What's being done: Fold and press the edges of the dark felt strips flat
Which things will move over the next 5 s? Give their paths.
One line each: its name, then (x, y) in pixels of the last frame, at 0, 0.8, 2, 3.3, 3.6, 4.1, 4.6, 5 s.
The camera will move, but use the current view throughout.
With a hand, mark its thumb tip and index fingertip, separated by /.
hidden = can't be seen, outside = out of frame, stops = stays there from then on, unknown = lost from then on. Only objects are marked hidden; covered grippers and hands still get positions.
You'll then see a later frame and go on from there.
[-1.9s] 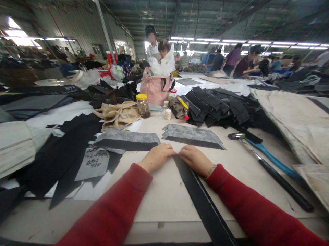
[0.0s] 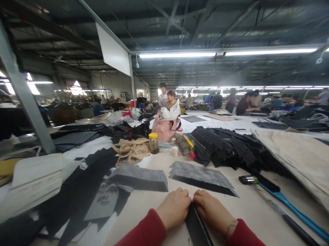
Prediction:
dark felt strip with folded edges: (198, 231) (197, 220) (192, 219) (212, 222) (212, 221) (199, 226) (196, 223) (195, 224)
left hand: (188, 206)/(187, 208) (186, 201)/(186, 202) (180, 201)/(184, 201) (180, 206)/(182, 207) (179, 211)/(180, 211) (183, 203)/(182, 204) (184, 204)/(183, 206) (187, 206)/(185, 209)
right hand: (199, 204)/(194, 209) (196, 204)/(190, 206) (187, 207)/(185, 206) (187, 206)/(185, 213) (188, 210)/(185, 213) (191, 211)/(192, 211) (190, 208)/(193, 210) (189, 207)/(189, 215)

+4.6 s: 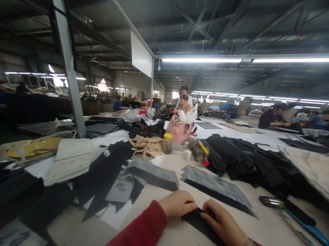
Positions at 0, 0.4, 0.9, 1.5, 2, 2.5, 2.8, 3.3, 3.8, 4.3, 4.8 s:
dark felt strip with folded edges: (208, 230) (207, 232) (215, 238) (221, 225) (225, 228) (229, 228) (225, 196) (226, 146) hidden hidden hidden
left hand: (197, 208)/(194, 210) (199, 211)/(197, 214) (198, 210)/(198, 212) (192, 197)/(191, 203) (204, 208)/(206, 206) (221, 226)/(218, 225) (229, 225)/(238, 222) (223, 222)/(231, 221) (235, 208)/(235, 210) (229, 194)/(231, 198) (228, 192)/(230, 196)
right hand: (203, 213)/(205, 217) (202, 212)/(201, 220) (202, 210)/(202, 217) (273, 233)/(264, 225) (259, 232)/(251, 223) (263, 236)/(253, 224) (264, 208)/(257, 206) (240, 152)/(239, 146) (248, 184)/(243, 180) (241, 190)/(240, 198) (234, 198)/(229, 199)

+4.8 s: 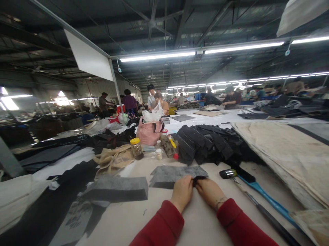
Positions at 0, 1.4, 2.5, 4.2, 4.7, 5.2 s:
wide dark strip with grey band: (179, 176) (176, 229) (167, 240) stops
narrow dark strip with grey band: (116, 189) (116, 189) (116, 189) (109, 192) (105, 192) outside
left hand: (191, 181)/(194, 184) outside/(199, 237) (137, 195)/(139, 197) (124, 186)/(128, 187) (119, 183)/(122, 187) outside
right hand: (197, 184)/(195, 186) (206, 171)/(203, 169) (158, 197)/(157, 198) (135, 199)/(140, 201) (122, 204)/(123, 203) (120, 206)/(125, 205)

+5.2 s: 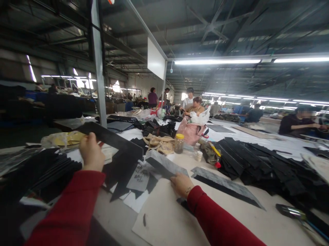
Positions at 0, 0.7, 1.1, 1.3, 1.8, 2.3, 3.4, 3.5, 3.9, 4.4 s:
narrow dark strip with grey band: (111, 139) (143, 184) (200, 215) (212, 207) (213, 214) (217, 208) (235, 219) stops
left hand: (93, 133)/(95, 136) (167, 187)/(173, 185) (217, 227)/(220, 206) (211, 216)/(214, 205) (194, 211)/(195, 207) (188, 192)/(187, 192) (194, 190)/(192, 191) stops
right hand: (173, 182)/(173, 184) (185, 178)/(175, 194) (224, 223)/(219, 225) (235, 214)/(229, 217) unknown

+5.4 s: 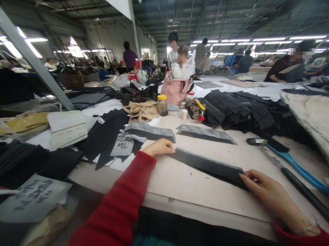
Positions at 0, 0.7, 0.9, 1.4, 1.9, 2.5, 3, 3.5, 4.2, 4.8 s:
narrow dark strip with grey band: (206, 165) (207, 164) (208, 164) (208, 164) (208, 164) (207, 165) (216, 166) stops
left hand: (174, 152)/(171, 152) (175, 152)/(171, 153) (175, 152)/(171, 152) (175, 152)/(172, 150) (175, 153)/(178, 154) (172, 147)/(173, 148) (205, 174)/(209, 169) (213, 173)/(221, 176) (181, 168)/(187, 159) (238, 179)/(245, 182)
right hand: (239, 177)/(243, 182) (242, 177)/(247, 184) (243, 178)/(247, 185) (242, 180)/(248, 186) (245, 181)/(237, 178) (245, 182)/(239, 177) (216, 205)/(207, 191) (224, 194)/(219, 177) (238, 192)/(236, 176) (261, 189)/(252, 184)

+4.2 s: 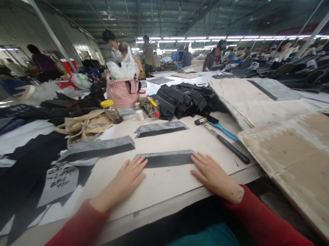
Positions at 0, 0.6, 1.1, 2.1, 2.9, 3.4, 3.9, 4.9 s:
wide dark strip with grey band: (167, 156) (167, 156) (161, 158) (161, 159) (160, 159) (161, 158) (161, 158) (170, 153)
narrow dark strip with grey band: (167, 160) (167, 160) (161, 162) (162, 162) (159, 163) (159, 161) (159, 161) (168, 156)
left hand: (143, 175)/(148, 162) (190, 160)/(195, 160) (190, 160)/(195, 157) (191, 160)/(195, 157) (189, 157)/(186, 150) (180, 150)/(183, 148) (181, 149)/(184, 149) (177, 148)/(182, 148)
right hand: (192, 171)/(190, 158) (206, 160)/(201, 159) (200, 159)/(197, 157) (206, 168)/(201, 168) (189, 150)/(190, 154) (189, 146)/(186, 148) (191, 146)/(189, 149) (193, 148)/(184, 146)

